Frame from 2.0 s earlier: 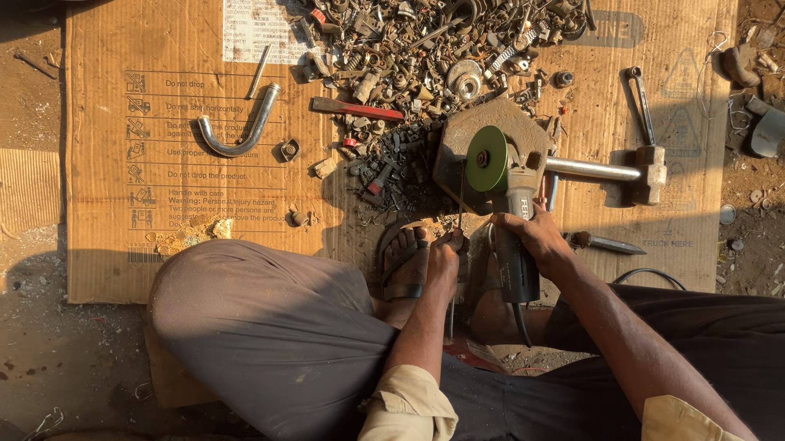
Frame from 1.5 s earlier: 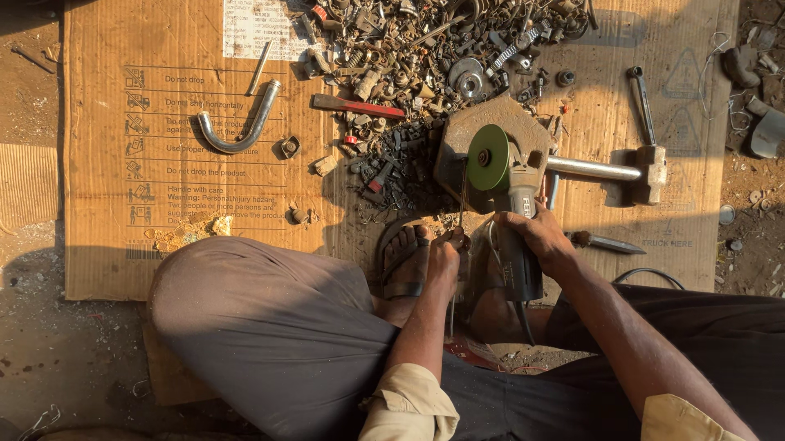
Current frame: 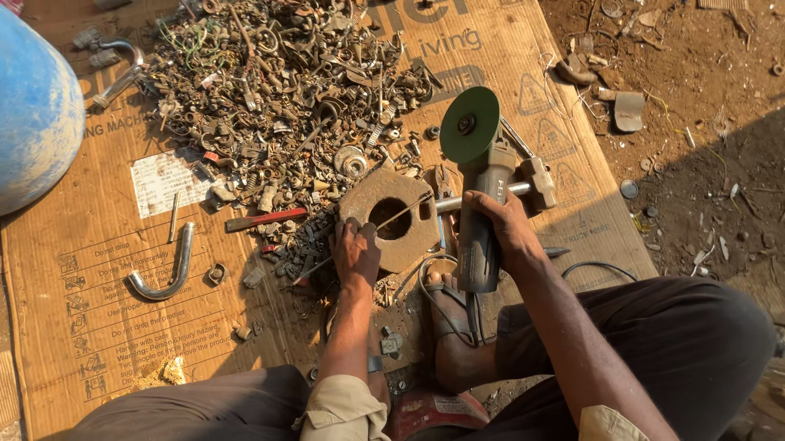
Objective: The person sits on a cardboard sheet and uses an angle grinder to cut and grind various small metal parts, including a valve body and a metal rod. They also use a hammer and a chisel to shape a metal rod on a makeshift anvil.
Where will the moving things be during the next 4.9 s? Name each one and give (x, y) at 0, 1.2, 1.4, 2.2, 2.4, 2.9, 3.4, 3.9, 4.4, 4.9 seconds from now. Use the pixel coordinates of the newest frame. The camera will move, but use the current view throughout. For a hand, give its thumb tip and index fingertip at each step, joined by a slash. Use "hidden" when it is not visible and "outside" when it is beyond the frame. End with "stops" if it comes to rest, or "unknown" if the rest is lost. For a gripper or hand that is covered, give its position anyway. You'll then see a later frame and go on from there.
angle grinder with green disc: (482, 196) (520, 201) (495, 198) (605, 203) (604, 212) (606, 213) (596, 211) (586, 202) stops
long thin metal rod: (358, 240) (352, 234) (352, 234) (352, 234) (352, 234) (352, 234) (352, 234) (356, 233) (379, 234) (375, 238)
left hand: (360, 228)/(350, 216) (477, 285)/(453, 228) (487, 287)/(467, 256) (502, 295)/(492, 277) (499, 288)/(486, 275) (489, 288)/(475, 277) (468, 275)/(461, 268) (372, 224)/(363, 217) (382, 221)/(363, 204) (394, 230)/(378, 212)
right hand: (468, 195)/(473, 196) (486, 195)/(471, 196) (459, 211)/(466, 188) (585, 216)/(605, 220) (583, 222)/(605, 227) (577, 223)/(608, 229) (574, 214)/(594, 225) (564, 177)/(573, 179) (312, 210)/(304, 194) (304, 199)/(309, 203)

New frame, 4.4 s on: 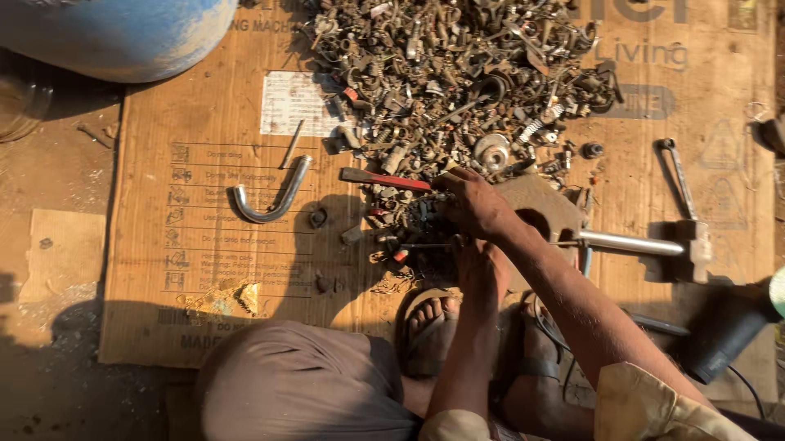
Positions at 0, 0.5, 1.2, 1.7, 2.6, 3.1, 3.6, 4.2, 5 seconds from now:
long thin metal rod: (478, 245) (469, 244) (476, 250) (472, 247) (466, 251) (469, 251) (465, 251) stops
red flat chisel: (388, 180) (373, 180) (402, 172) (656, 252) (652, 268) (641, 267) (629, 265) (617, 263) (617, 263)
left hand: (494, 237)/(481, 212) (499, 248)/(488, 223) (492, 251)/(485, 220) (482, 245)/(487, 246) (481, 248)/(484, 250) (481, 249)/(485, 251) (480, 243)/(486, 237) (486, 252)/(483, 249) (486, 246)/(479, 246)
right hand: (439, 204)/(436, 184) (418, 180)/(418, 184) (422, 185)/(425, 174) (683, 260)/(679, 244) (666, 262)/(678, 262) (655, 263)/(669, 262) (635, 266)/(648, 265) (705, 269)/(720, 238) (685, 270)/(697, 243)

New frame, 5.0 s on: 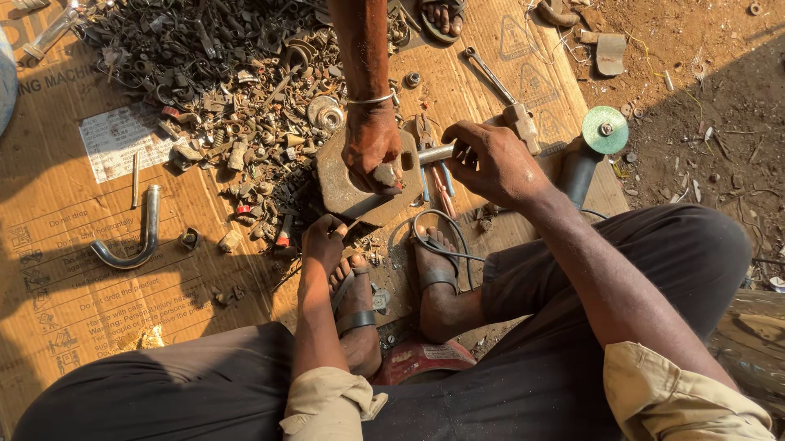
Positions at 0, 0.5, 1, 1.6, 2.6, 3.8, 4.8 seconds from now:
long thin metal rod: (332, 239) (332, 237) (333, 245) (334, 242) (346, 243) (356, 251) (358, 250)
red flat chisel: (388, 179) (388, 179) (379, 178) (402, 170) (416, 161) stops
left hand: (343, 226)/(339, 229) (343, 225)/(340, 226) (346, 223)/(342, 227) (346, 223)/(344, 228) (360, 231)/(355, 225) (366, 235)/(364, 237) (369, 236)/(365, 241)
right hand: (448, 165)/(448, 140) (416, 185)/(397, 144) (392, 205)/(370, 169) (411, 176)/(405, 156) (426, 147)/(440, 137) stops

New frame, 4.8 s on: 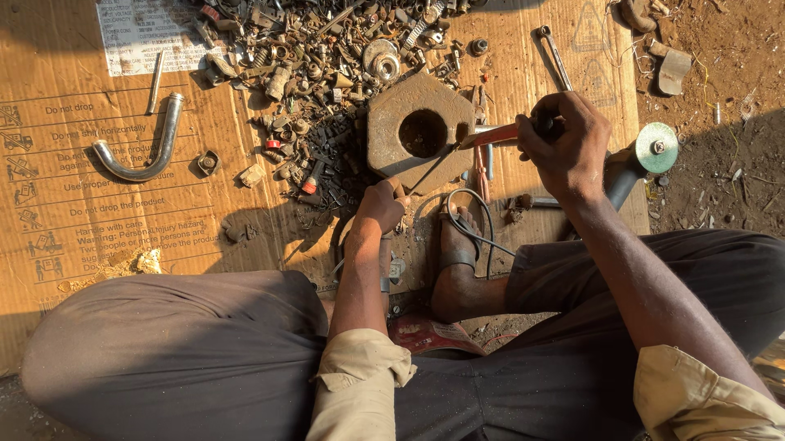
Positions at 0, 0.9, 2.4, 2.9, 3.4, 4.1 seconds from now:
red flat chisel: (500, 134) (496, 136) (488, 142) (508, 146) (488, 143) (485, 145)
left hand: (407, 200)/(401, 205) (418, 208)/(416, 218) (397, 200)/(398, 201) (406, 208)/(408, 219) (404, 204)/(401, 206) (397, 210)/(398, 216)
right hand: (521, 119)/(535, 120) (511, 123)/(530, 116) (490, 132)/(506, 117) (518, 133)/(534, 117) (491, 141)/(506, 123) (487, 140)/(504, 124)

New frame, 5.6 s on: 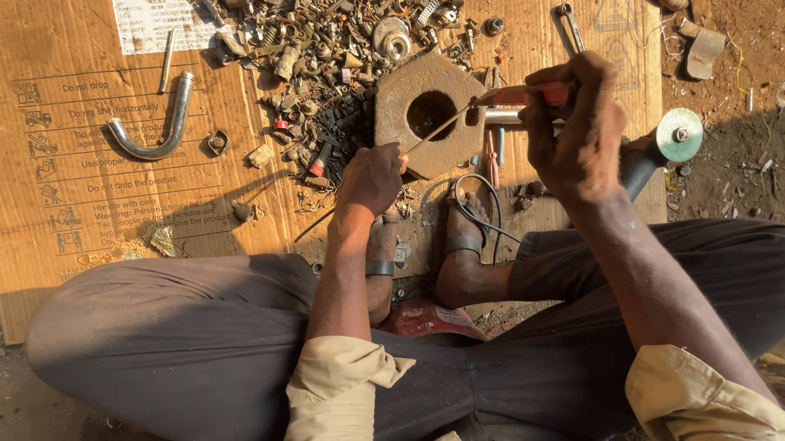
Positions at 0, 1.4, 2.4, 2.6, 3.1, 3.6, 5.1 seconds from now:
long thin metal rod: (380, 173) (377, 182) (375, 203) (373, 178) (377, 194) (380, 192) (352, 174)
red flat chisel: (525, 96) (523, 115) (477, 142) (514, 104) (486, 129) (507, 111) (439, 124)
left hand: (398, 161)/(392, 172) (395, 171)/(392, 174) (391, 190)/(387, 204) (394, 168)/(388, 168) (388, 185)/(386, 197) (394, 181)/(391, 179) (376, 163)/(373, 164)
right hand: (532, 88)/(551, 79) (530, 110)/(557, 96) (473, 143)/(478, 133) (515, 107)/(536, 91) (491, 128)/(509, 111) (533, 100)/(553, 94) (463, 154)/(470, 153)

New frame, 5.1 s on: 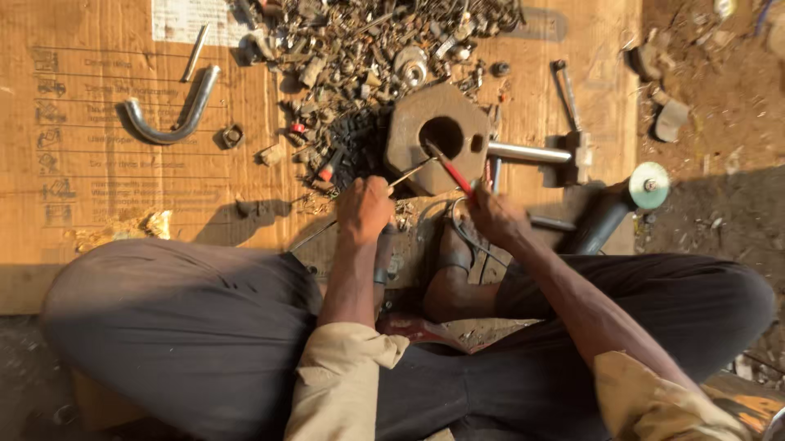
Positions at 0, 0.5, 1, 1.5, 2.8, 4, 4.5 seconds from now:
long thin metal rod: (364, 203) (366, 215) (364, 225) (362, 222) (359, 210) (377, 213) (379, 204)
red flat chisel: (453, 172) (490, 176) (462, 194) (489, 186) (484, 169) (536, 155) (536, 155)
left hand: (388, 197)/(385, 197) (385, 210)/(383, 207) (379, 201)/(378, 212) (378, 202)/(378, 208) (373, 207)/(374, 208) (414, 212)/(413, 207) (413, 204)/(411, 200)
right hand: (470, 202)/(476, 202) (478, 198)/(487, 205) (465, 215)/(467, 221) (488, 199)/(490, 207) (476, 202)/(484, 212) (489, 187)/(483, 186) (507, 193)/(503, 186)

